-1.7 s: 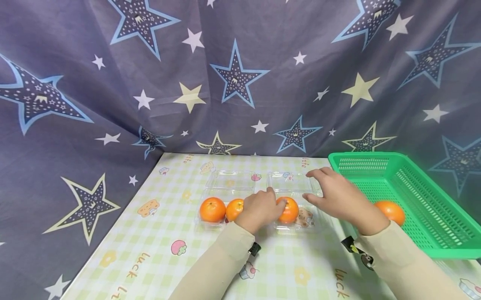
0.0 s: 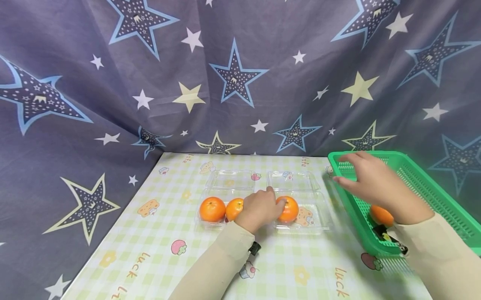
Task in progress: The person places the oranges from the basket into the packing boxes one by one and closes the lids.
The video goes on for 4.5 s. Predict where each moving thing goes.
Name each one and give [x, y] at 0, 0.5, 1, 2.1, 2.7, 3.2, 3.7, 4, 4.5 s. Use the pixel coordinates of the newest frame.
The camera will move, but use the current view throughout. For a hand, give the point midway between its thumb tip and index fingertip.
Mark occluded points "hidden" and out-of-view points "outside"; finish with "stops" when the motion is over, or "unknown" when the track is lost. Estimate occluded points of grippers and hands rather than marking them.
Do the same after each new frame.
orange: [383, 215] [383, 215] [383, 215] [383, 215] [385, 215] [384, 215] [381, 207] [378, 201] [374, 190]
right hand: [327, 169] [344, 171] [356, 176] [364, 197] [365, 206] [365, 208] unknown

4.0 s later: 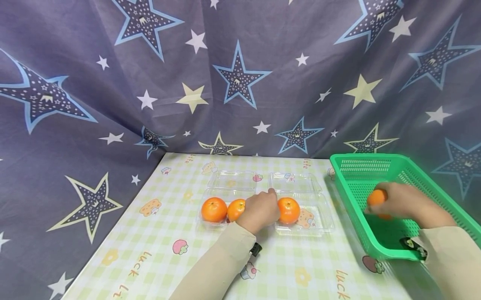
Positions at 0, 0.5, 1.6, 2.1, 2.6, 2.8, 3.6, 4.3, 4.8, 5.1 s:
orange: [381, 203] [377, 192] [367, 182] [364, 180] [358, 179] [352, 181] [334, 186] [323, 191] [319, 197] [317, 199]
right hand: [361, 202] [357, 193] [350, 183] [345, 181] [339, 179] [334, 181] [319, 180] [309, 189] [309, 194] [307, 199]

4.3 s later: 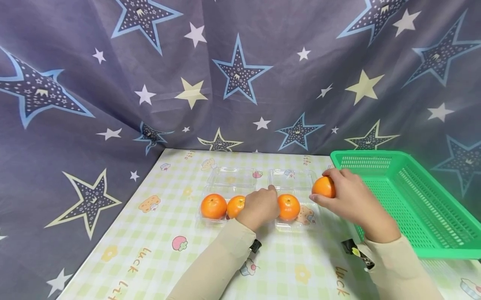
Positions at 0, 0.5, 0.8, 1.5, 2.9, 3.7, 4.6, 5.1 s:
orange: [324, 189] [321, 196] [319, 198] [312, 203] [310, 207] stops
right hand: [309, 187] [309, 192] [308, 196] [302, 202] [299, 207] stops

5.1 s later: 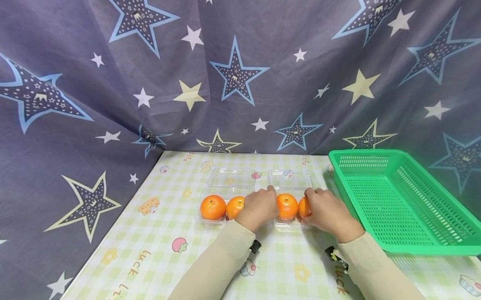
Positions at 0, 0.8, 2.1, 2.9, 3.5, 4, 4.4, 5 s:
left hand: [266, 198] [265, 199] [246, 183] [220, 171] [209, 170] [204, 174] [202, 177] [206, 181]
right hand: [298, 207] [298, 207] [276, 192] [255, 175] [253, 179] [249, 180] [247, 181] [244, 181]

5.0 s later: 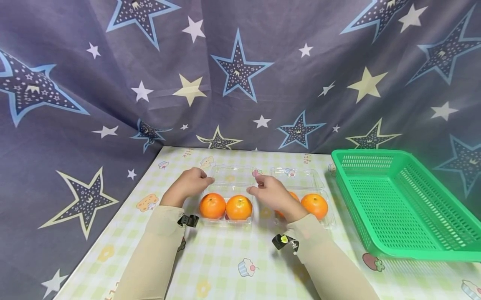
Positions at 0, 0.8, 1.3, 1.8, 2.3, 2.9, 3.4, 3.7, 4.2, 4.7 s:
left hand: [205, 179] [205, 177] [206, 175] [205, 173] [206, 172] [205, 170] [203, 166] [202, 165] [200, 161] [199, 161]
right hand: [244, 180] [244, 182] [245, 178] [246, 178] [245, 178] [245, 177] [246, 175] [248, 171] stops

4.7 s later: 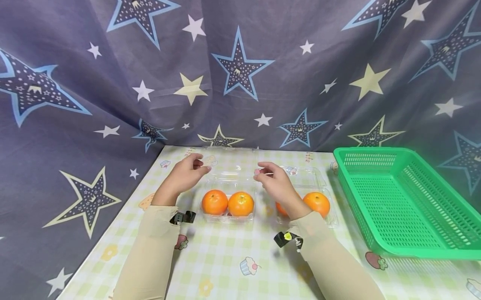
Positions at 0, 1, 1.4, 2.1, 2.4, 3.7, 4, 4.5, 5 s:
clear plastic clamshell box: [229, 187] [229, 189] [228, 191] [228, 194] [227, 195] [228, 198] stops
left hand: [201, 160] [199, 161] [195, 163] [190, 172] [190, 176] [191, 189] [191, 192] [191, 197] [190, 201]
right hand: [249, 168] [251, 167] [251, 170] [250, 175] [249, 178] [248, 195] [248, 198] [246, 203] [247, 205]

